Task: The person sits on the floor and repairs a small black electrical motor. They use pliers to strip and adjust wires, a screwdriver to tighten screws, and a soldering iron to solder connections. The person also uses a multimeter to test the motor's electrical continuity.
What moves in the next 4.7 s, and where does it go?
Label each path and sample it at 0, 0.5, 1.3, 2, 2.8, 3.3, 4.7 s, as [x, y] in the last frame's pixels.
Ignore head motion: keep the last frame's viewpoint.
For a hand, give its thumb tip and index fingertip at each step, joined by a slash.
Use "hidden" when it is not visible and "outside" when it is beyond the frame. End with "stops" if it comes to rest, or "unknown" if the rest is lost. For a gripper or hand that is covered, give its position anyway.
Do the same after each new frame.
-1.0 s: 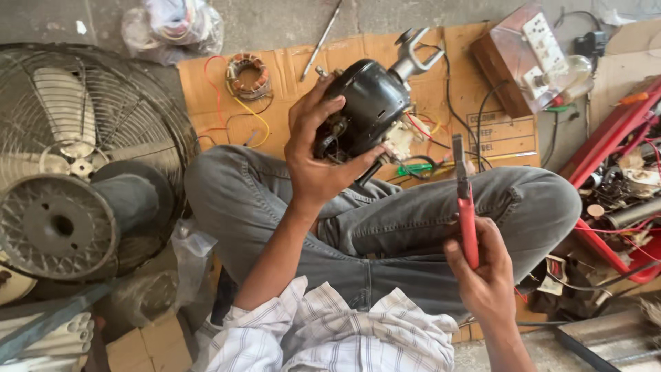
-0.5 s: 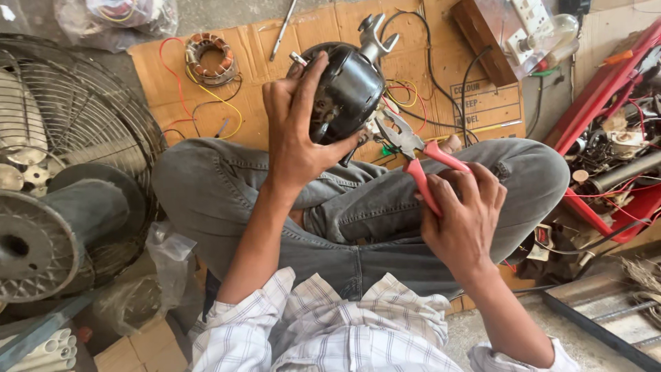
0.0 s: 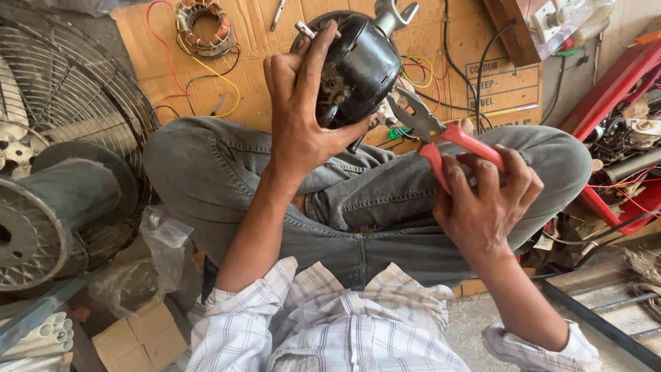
black electric motor: [352, 66] [344, 70] [357, 68] [352, 71] [353, 69] [350, 70] [318, 84]
red-handled pliers: [439, 137] [444, 144] [440, 139] [441, 140] [437, 138] [441, 137] [432, 184]
left hand: [373, 113]/[328, 32] [372, 117]/[322, 37] [377, 116]/[324, 27] [371, 118]/[323, 30] [371, 119]/[323, 25] [372, 118]/[323, 26] [360, 152]/[243, 81]
right hand: [449, 182]/[450, 158] [458, 180]/[458, 161] [440, 178]/[450, 162] [452, 180]/[455, 165] [443, 181]/[447, 160] [454, 168]/[454, 157] [439, 216]/[444, 205]

